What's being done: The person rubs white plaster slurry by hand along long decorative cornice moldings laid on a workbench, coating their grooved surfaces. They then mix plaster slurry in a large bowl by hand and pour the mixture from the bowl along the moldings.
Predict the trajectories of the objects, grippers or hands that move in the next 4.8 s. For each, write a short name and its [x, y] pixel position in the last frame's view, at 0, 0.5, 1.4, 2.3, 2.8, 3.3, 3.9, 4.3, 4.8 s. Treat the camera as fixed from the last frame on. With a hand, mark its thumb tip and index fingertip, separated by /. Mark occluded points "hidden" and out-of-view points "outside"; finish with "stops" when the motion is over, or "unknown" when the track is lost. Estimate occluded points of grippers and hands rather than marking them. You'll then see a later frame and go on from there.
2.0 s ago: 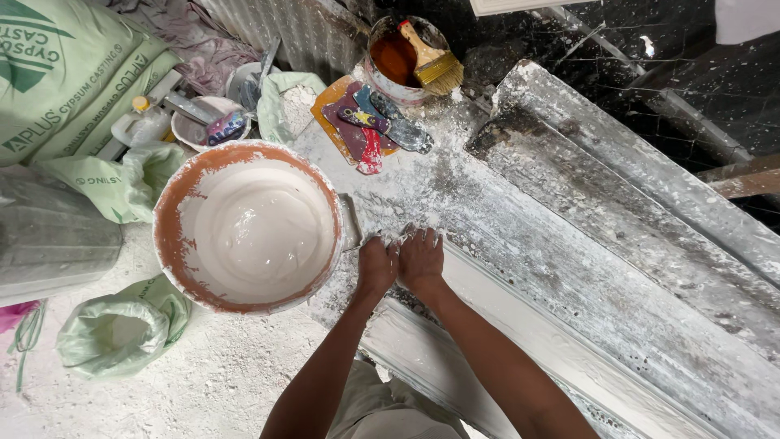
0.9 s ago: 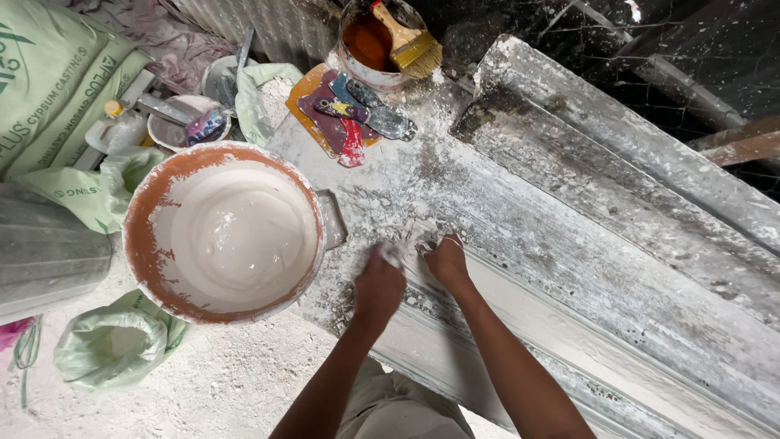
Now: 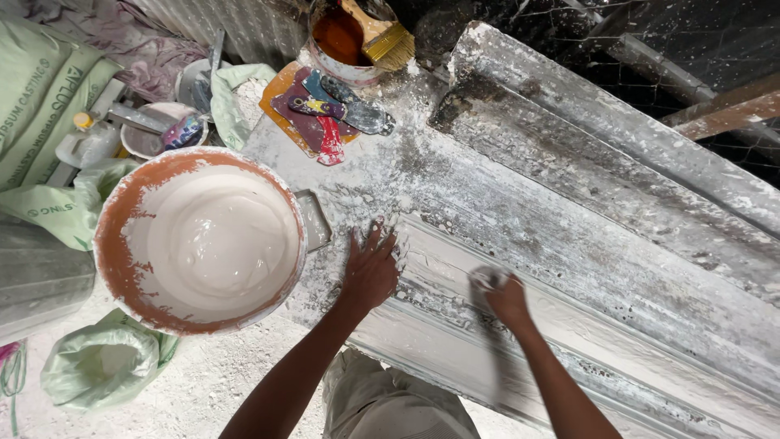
left hand: [395, 271]/[388, 261] [400, 272]/[396, 258] [436, 287]/[429, 278] [398, 311]/[391, 296] [392, 392]/[381, 372] [390, 375]/[375, 356] [390, 289]/[380, 281] [416, 253]/[401, 235] [355, 253]/[341, 251]
right hand: [478, 281]/[483, 276] [423, 253]/[432, 224] [468, 284]/[479, 255] [537, 328]/[545, 293] [356, 230]/[343, 203] [402, 174]/[398, 162] [399, 256]/[418, 221] [571, 330]/[581, 296] [474, 243]/[478, 215]

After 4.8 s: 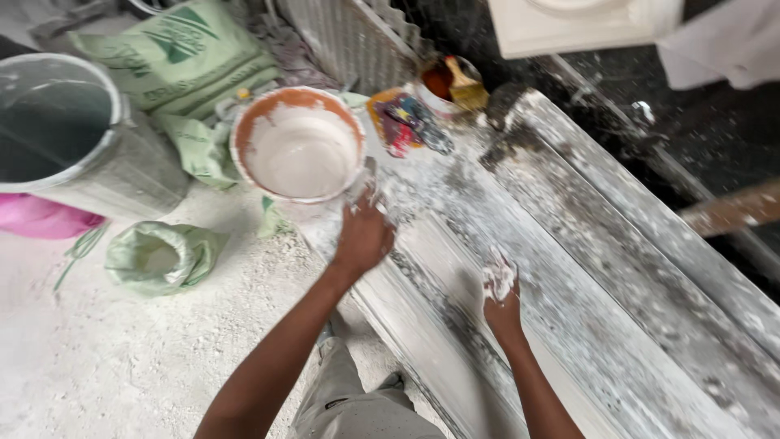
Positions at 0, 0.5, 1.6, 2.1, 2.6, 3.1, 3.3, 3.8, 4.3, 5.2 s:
orange plastic plaster bucket: [299, 145] [318, 155] [336, 172] [336, 179] [332, 177] [336, 173] [336, 176] [337, 180] stops
left hand: [390, 232]/[380, 228] [280, 140]/[271, 137] [297, 163]/[293, 158] [297, 170]/[293, 168] [298, 172]/[294, 158] [301, 176]/[300, 161] [302, 175]/[300, 160] [300, 177]/[297, 174] [298, 179]/[295, 169] [298, 179]/[294, 164]
right hand: [489, 281]/[500, 259] [312, 201]/[301, 191] [330, 200]/[337, 197] [327, 218]/[335, 215] [319, 223]/[325, 227] [379, 216]/[389, 213] [346, 231]/[363, 235] [344, 221]/[351, 225] [329, 237]/[335, 241] [333, 234]/[337, 240]

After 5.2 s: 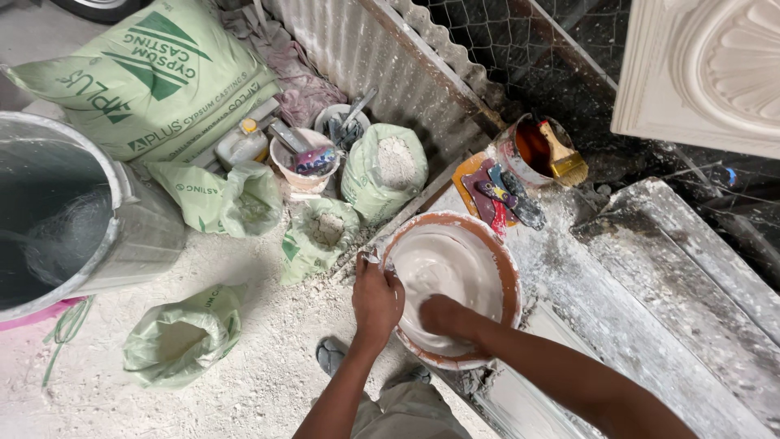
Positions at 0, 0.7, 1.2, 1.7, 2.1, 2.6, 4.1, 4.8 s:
left hand: [387, 274]/[376, 253] [386, 273]/[375, 256] [386, 275]/[378, 259] [386, 275]/[379, 252] [392, 274]/[387, 275] [395, 282]/[389, 261] [386, 271]/[381, 267] [384, 269]/[378, 256]
right hand: [413, 313]/[413, 315] [406, 279]/[406, 276] [394, 300]/[399, 299] [401, 313]/[413, 319] [387, 299]/[392, 293] [451, 278]/[458, 274] [439, 256]/[443, 266] [445, 254]/[445, 251]

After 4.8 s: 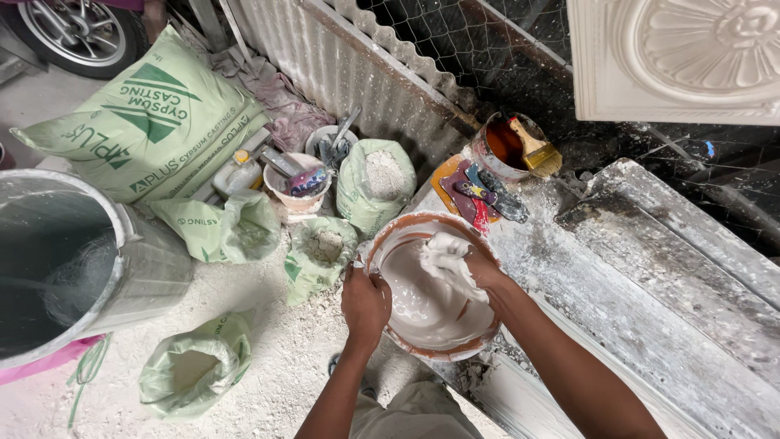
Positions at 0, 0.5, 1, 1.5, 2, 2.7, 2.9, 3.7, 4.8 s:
left hand: [373, 278]/[366, 266] [382, 277]/[369, 264] [384, 275]/[371, 256] [386, 275]/[365, 256] [390, 284]/[381, 271] [390, 284]/[385, 280] [389, 282]/[383, 278] [387, 282]/[369, 263] [370, 296]/[367, 294]
right hand: [431, 256]/[431, 254] [433, 255]/[425, 249] [412, 261]/[402, 262] [418, 280]/[426, 278] [424, 307]/[428, 301] [404, 301]/[413, 304] [419, 289]/[424, 292] [430, 287]/[440, 287] [425, 274]/[432, 279]

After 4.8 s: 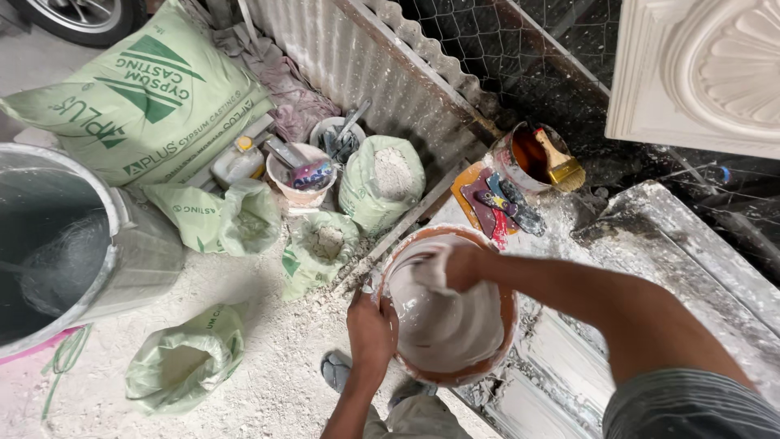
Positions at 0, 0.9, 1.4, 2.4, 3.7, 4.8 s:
orange plastic plaster bucket: [447, 305] [441, 300] [414, 284] [576, 291] [697, 390] outside
left hand: [384, 303]/[380, 301] [381, 286]/[373, 286] [367, 263]/[347, 275] [538, 274]/[540, 261] [665, 404]/[678, 402] outside
right hand: [436, 282]/[443, 287] [444, 276]/[440, 269] [480, 284]/[480, 281] [568, 287]/[562, 283] [629, 355]/[616, 349] outside

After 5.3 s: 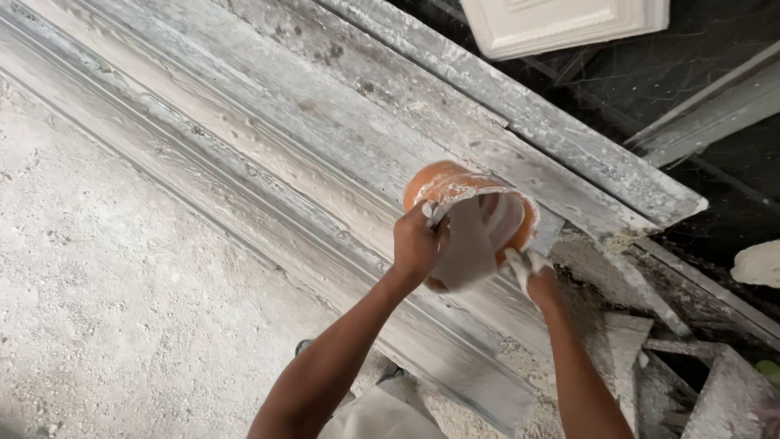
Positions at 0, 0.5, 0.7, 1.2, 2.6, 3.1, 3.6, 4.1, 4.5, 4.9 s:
orange plastic plaster bucket: [469, 226] [432, 246] [367, 254] [162, 231] outside outside outside outside outside outside
left hand: [445, 221]/[442, 210] [392, 236]/[390, 235] [330, 251]/[326, 247] [97, 237]/[95, 233] outside outside outside outside outside outside
right hand: [508, 252]/[510, 265] [471, 257]/[456, 264] [427, 231]/[413, 237] [256, 149]/[244, 156] outside outside outside outside outside outside

